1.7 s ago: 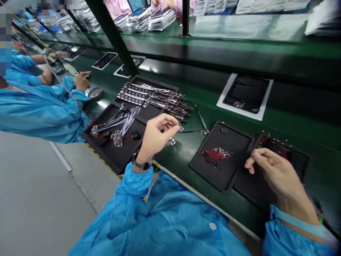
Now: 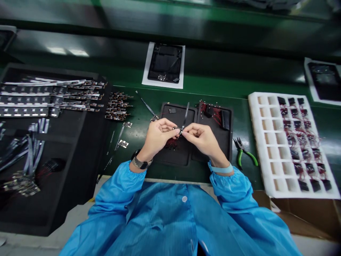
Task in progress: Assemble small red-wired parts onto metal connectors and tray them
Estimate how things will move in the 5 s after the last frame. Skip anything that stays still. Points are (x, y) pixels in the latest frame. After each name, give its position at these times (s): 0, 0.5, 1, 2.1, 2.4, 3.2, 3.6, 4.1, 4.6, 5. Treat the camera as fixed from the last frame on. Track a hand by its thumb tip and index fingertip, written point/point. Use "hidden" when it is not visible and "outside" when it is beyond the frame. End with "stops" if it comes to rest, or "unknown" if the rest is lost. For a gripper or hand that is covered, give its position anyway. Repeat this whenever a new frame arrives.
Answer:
small connector board with ribbon cable: (183, 128) (183, 132) (182, 133) (156, 118) (159, 118) (159, 118) (160, 119) (157, 118) (182, 133) (181, 134)
tiny red-wired component: hidden hidden hidden hidden hidden hidden (169, 147) (177, 146) (181, 141) (179, 143)
left hand: (182, 131)/(176, 128) (182, 135)/(176, 133) (182, 137)/(176, 134) (152, 115)/(150, 113) (153, 116)/(152, 113) (154, 116)/(152, 114) (156, 117)/(154, 114) (160, 117)/(155, 109) (178, 137)/(181, 135) (178, 140)/(181, 140)
right hand: (182, 133)/(184, 136) (182, 139)/(183, 140) (181, 140)/(182, 140) (178, 136)/(181, 137) (171, 142)/(172, 139) (171, 144)/(168, 142) (172, 145)/(172, 144) (178, 145)/(178, 146) (181, 141)/(181, 143) (179, 145)/(182, 147)

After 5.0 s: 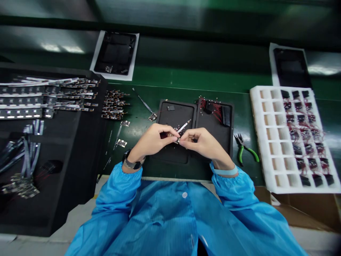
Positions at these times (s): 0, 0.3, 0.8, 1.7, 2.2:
small connector board with ribbon cable: (180, 132) (179, 132) (179, 133) (166, 127) (157, 109)
left hand: (177, 138)/(180, 138) (177, 139)/(180, 140) (178, 142)/(178, 141) (168, 130)/(171, 115) (157, 107)/(157, 95)
right hand: (178, 143)/(181, 145) (178, 144)/(180, 146) (178, 147)/(179, 146) (201, 154)/(196, 157) (157, 137)/(155, 129)

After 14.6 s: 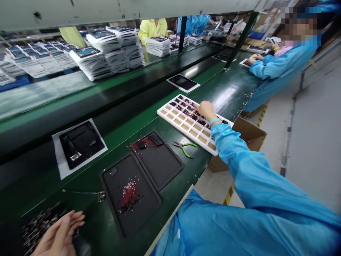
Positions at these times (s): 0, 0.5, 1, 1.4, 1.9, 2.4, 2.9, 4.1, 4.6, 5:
small connector board with ribbon cable: (94, 194) (94, 194) (94, 194) (94, 194) (94, 194) (94, 194) (94, 194) (116, 108) (151, 100) (163, 97)
small black speaker with red wires: hidden hidden hidden hidden hidden (177, 103) (135, 149) hidden hidden hidden
left hand: (74, 217)/(71, 217) (73, 216)/(70, 218) (73, 217)/(71, 217) (73, 217)/(71, 217) (71, 216)/(71, 218) (61, 218)/(67, 215) outside (116, 110)/(116, 112) unknown
right hand: (195, 104)/(201, 106) (193, 103)/(200, 103) (189, 105)/(187, 102) (183, 102)/(188, 102) (179, 102)/(183, 96) (174, 101)/(177, 95) (137, 152)/(136, 149) (184, 135)/(181, 125) (191, 136)/(185, 125) (190, 136)/(185, 126)

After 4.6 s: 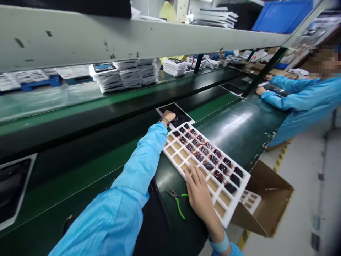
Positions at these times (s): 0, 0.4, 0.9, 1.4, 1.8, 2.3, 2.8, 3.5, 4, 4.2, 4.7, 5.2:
small connector board with ribbon cable: (151, 127) (167, 121) stops
small connector board with ribbon cable: outside outside outside outside outside outside hidden outside (50, 249) (54, 250) (69, 246) (74, 245)
right hand: (190, 183)/(184, 169) (189, 183)/(184, 168) (174, 236)/(164, 217) outside (125, 206)/(126, 200) (140, 191)/(140, 186) (122, 186)/(120, 183) (92, 226)/(101, 216) (78, 243)/(89, 235) (78, 243)/(88, 237) (75, 255)/(84, 249) (82, 250)/(83, 253)

